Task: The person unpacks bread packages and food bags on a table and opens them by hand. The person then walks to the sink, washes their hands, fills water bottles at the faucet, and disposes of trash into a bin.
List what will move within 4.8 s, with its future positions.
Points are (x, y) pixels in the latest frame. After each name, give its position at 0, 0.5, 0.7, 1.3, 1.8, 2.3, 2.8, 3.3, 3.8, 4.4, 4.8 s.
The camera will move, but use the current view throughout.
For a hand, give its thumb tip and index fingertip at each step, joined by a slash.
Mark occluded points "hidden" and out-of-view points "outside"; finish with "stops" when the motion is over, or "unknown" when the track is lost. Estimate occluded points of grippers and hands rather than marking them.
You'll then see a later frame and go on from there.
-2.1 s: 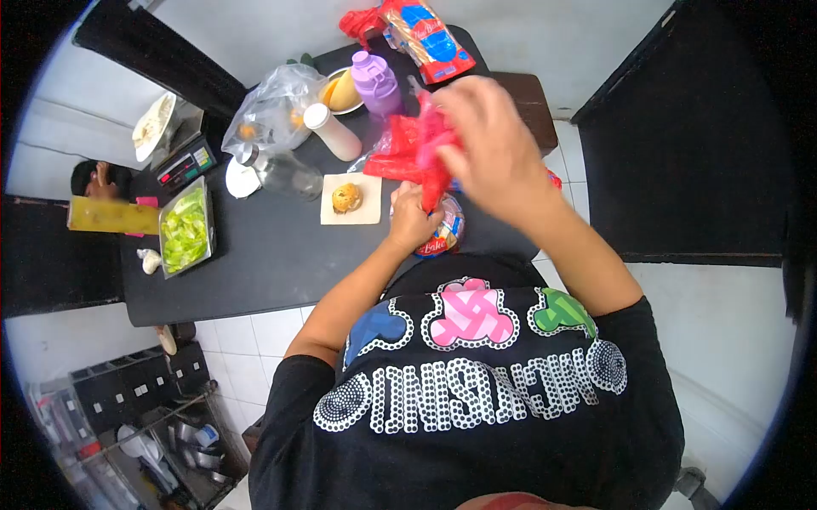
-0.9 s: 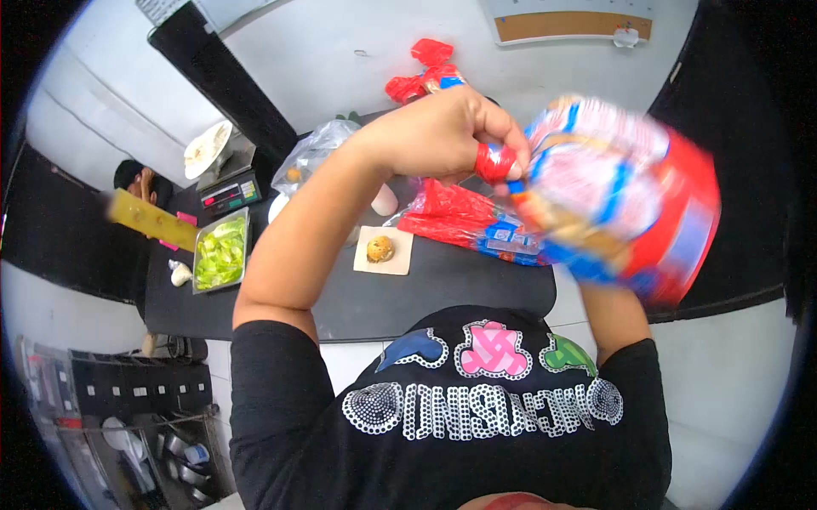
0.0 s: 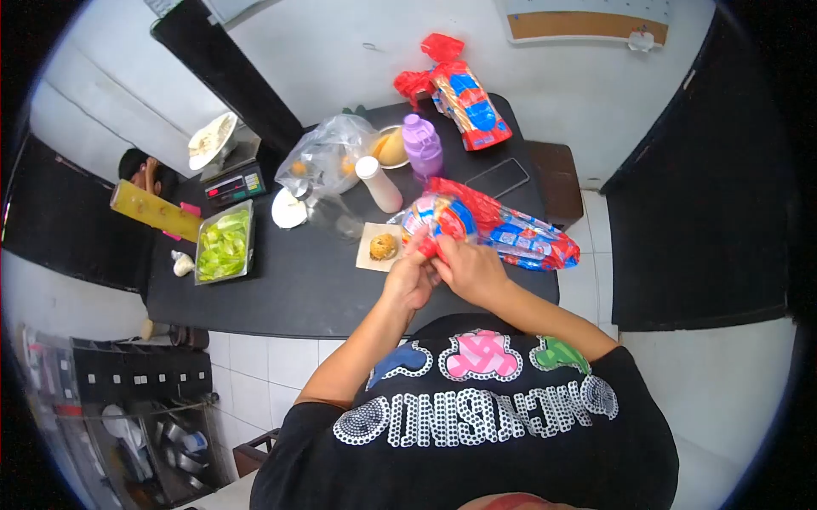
small red and blue bread bag: (438, 224) (452, 239) (461, 241) (468, 266) (445, 261) (445, 267) (457, 257) (401, 169) (364, 77) (382, 98) (382, 98)
full bread loaf in red bag: (467, 102) (467, 102) (467, 102) (467, 102) (467, 102) (467, 102) (467, 102) (467, 102) (462, 102) (500, 101) (522, 97)
partly full NuBake bread bag: (416, 85) (416, 85) (416, 85) (416, 85) (416, 85) (416, 85) (416, 85) (416, 85) (416, 85) (450, 89) (449, 67)
left hand: (430, 244)/(428, 227) (439, 252)/(448, 248) (452, 252)/(456, 249) (441, 257)/(447, 262) (458, 274)/(452, 274) (458, 276)/(449, 278) (459, 253)/(444, 236) (333, 86)/(308, 88) (364, 45)/(355, 31) (415, 86)/(411, 68) (431, 26)/(428, 26)
right hand: (440, 263)/(444, 247) (442, 265)/(445, 259) (454, 258)/(455, 252) (449, 265)/(451, 261) (466, 273)/(464, 266) (470, 273)/(471, 264) (477, 281)/(468, 233) (512, 179)/(491, 129) (451, 90)/(467, 63) (500, 86)/(527, 68) (527, 88)/(556, 76)

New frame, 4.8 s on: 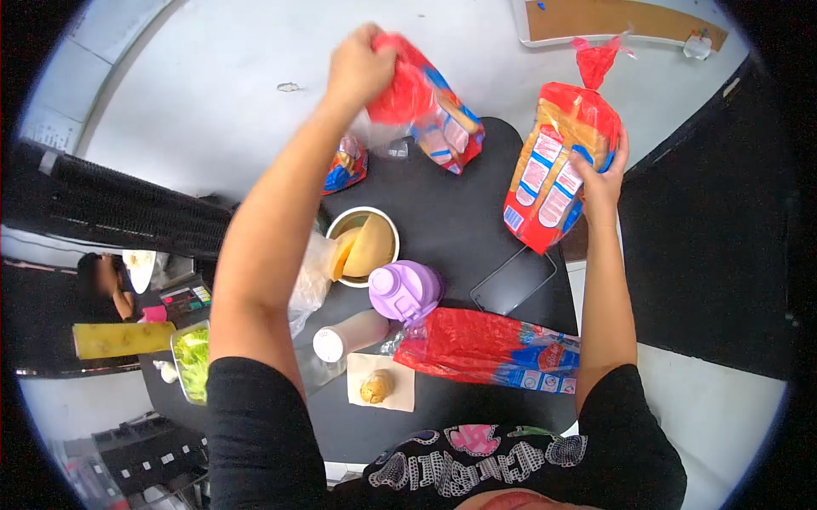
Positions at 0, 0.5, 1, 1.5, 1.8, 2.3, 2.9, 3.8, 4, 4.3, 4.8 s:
full bread loaf in red bag: (562, 166) (403, 121) (380, 135) stops
partly full NuBake bread bag: (431, 112) (188, 148) (102, 340) outside (481, 493) outside (472, 476) (531, 369) (563, 385) (541, 373) (536, 367)
right hand: (573, 154)/(614, 126) (399, 134)/(451, 75) (380, 187)/(398, 88) unknown

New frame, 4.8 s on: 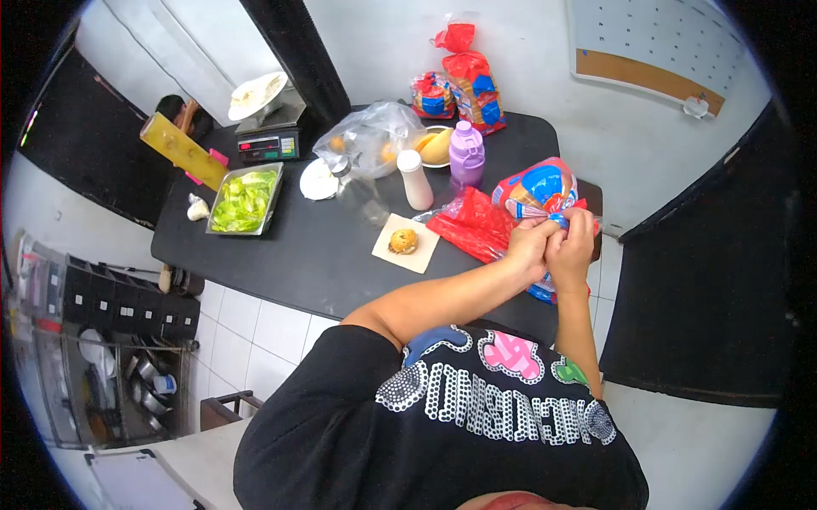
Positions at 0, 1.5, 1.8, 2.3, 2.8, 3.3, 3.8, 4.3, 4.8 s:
partly full NuBake bread bag: (537, 191) (527, 105) (518, 114) stops
empty red and blue bread bag: (483, 229) (483, 229) (483, 229) (530, 255) (509, 257) (461, 244) (476, 302) (475, 279) (439, 268)
clear plastic bag with yellow fruit: (357, 140) (357, 140) (357, 140) (357, 140) (357, 140) (359, 130) (291, 70) (240, 96) (263, 186)
clear plastic bag with scraps: hidden hidden hidden (392, 124) (392, 124) (360, 122) (329, 121) (336, 136) (336, 136)
left hand: (558, 219)/(559, 218) (417, 321)/(416, 300) (447, 312)/(453, 288) (532, 269)/(536, 274) (335, 158)/(335, 148) (355, 101)/(356, 100) outside (161, 33)/(163, 15) (209, 171)/(210, 153)
right hand: (563, 230)/(566, 214) (527, 115)/(518, 103) (512, 144)/(507, 130) (530, 310)/(545, 260) (508, 282)/(506, 256) (444, 269)/(457, 246) (472, 308)/(511, 283) (471, 286)/(491, 256) (443, 202)/(447, 193)

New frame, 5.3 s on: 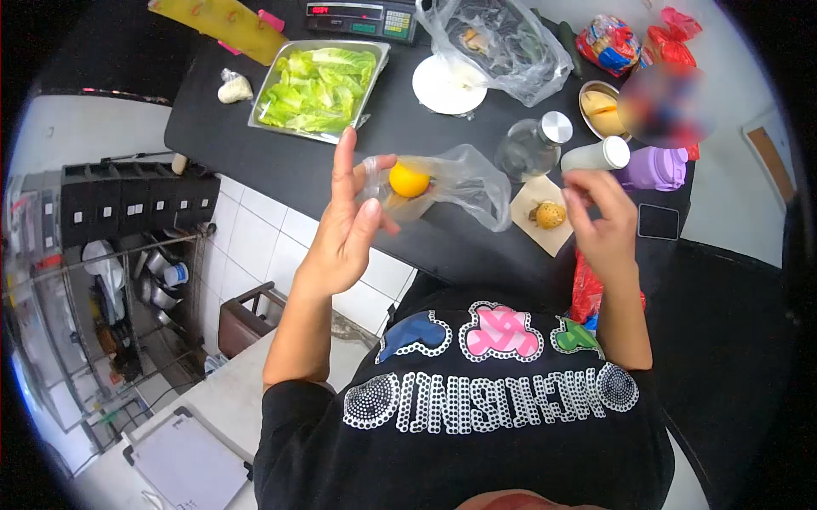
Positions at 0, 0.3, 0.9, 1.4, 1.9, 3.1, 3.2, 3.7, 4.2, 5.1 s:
clear plastic bag with yellow fruit: (434, 185) (442, 191) (448, 201) (465, 189) (443, 198) (460, 188) (460, 188) (460, 188) (460, 188) hidden
small red grapes: hidden hidden (402, 202) (428, 195) (442, 191) (453, 212) (450, 214) (447, 231) (452, 229) (145, 290)
left hand: (375, 199)/(343, 134) (394, 247)/(372, 166) (384, 258)/(362, 180) (421, 225)/(414, 182) (408, 205)/(403, 184) (467, 213)/(456, 195) (461, 207)/(451, 193) (434, 191)/(454, 200) (420, 206)/(429, 202) (160, 281)/(161, 268)
right hand: (572, 193)/(571, 173) (566, 214)/(568, 195) (493, 214)/(495, 214) (450, 190)/(447, 184) (451, 192)/(440, 182) (458, 193)/(454, 183) (458, 195)/(457, 186) (459, 227)/(454, 200) (481, 220)/(477, 197) (225, 108)/(224, 101)

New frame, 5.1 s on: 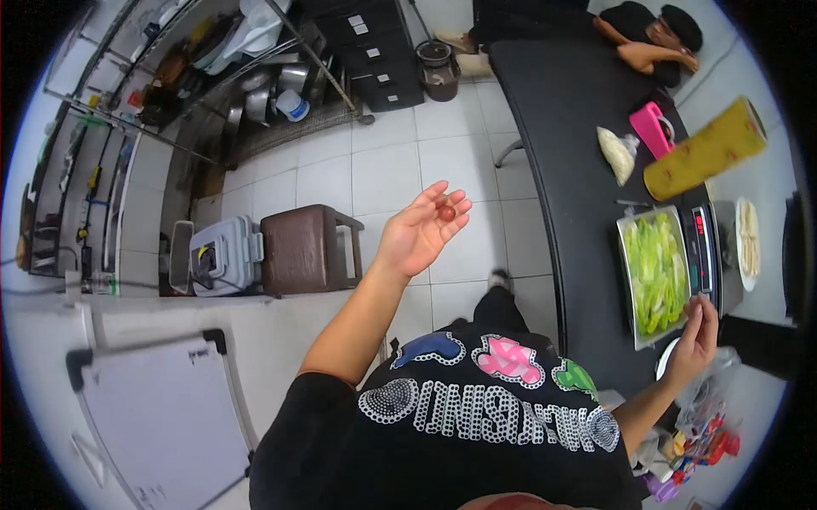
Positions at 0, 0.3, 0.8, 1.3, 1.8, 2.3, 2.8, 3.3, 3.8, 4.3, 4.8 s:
small red grapes: (444, 208) (361, 140) (233, 123) (185, 142) (141, 174) hidden hidden hidden (99, 180) (102, 178) hidden
left hand: (430, 197)/(446, 186) (352, 127)/(362, 119) (218, 125)/(229, 117) (175, 150)/(179, 141) (135, 180)/(138, 175) (96, 158)/(98, 157) (82, 160)/(80, 165) (82, 159)/(81, 162) (93, 182)/(95, 179) (99, 178)/(99, 177) (107, 176)/(108, 177)
right hand: (699, 310)/(700, 298) (603, 76)/(601, 69) (333, 7)/(330, 6) (234, 34)/(232, 35) (168, 86)/(167, 87) (151, 99)/(150, 100) (143, 107)/(142, 107) (135, 111)/(136, 111) stops

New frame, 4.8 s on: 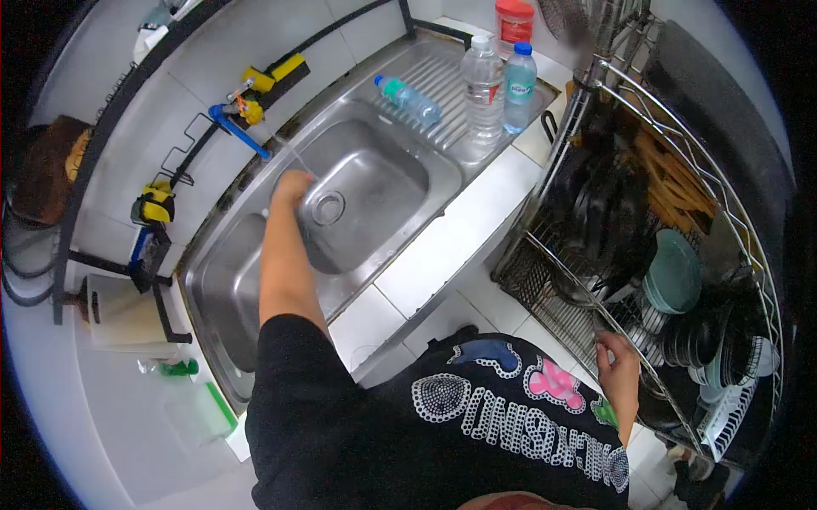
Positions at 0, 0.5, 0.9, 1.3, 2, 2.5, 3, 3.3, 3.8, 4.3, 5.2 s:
left hand: (309, 175)/(311, 178) (233, 91)/(219, 117) (257, 72)/(241, 78) (258, 78)/(250, 76) (250, 96)/(244, 103) (247, 127)/(243, 117) (399, 171)/(399, 164) (396, 101)/(394, 96) (502, 32)/(468, 24) (490, 44)/(465, 41) (462, 4)/(443, 23)
right hand: (604, 347)/(603, 335) (607, 354)/(607, 344) (584, 317)/(585, 277) (528, 163)/(536, 140) (511, 160)/(518, 140) (516, 203)/(517, 177) (488, 239)/(484, 225) (535, 284)/(529, 258) (479, 99)/(511, 76) (467, 73)/(499, 57) (461, 56)/(485, 51)

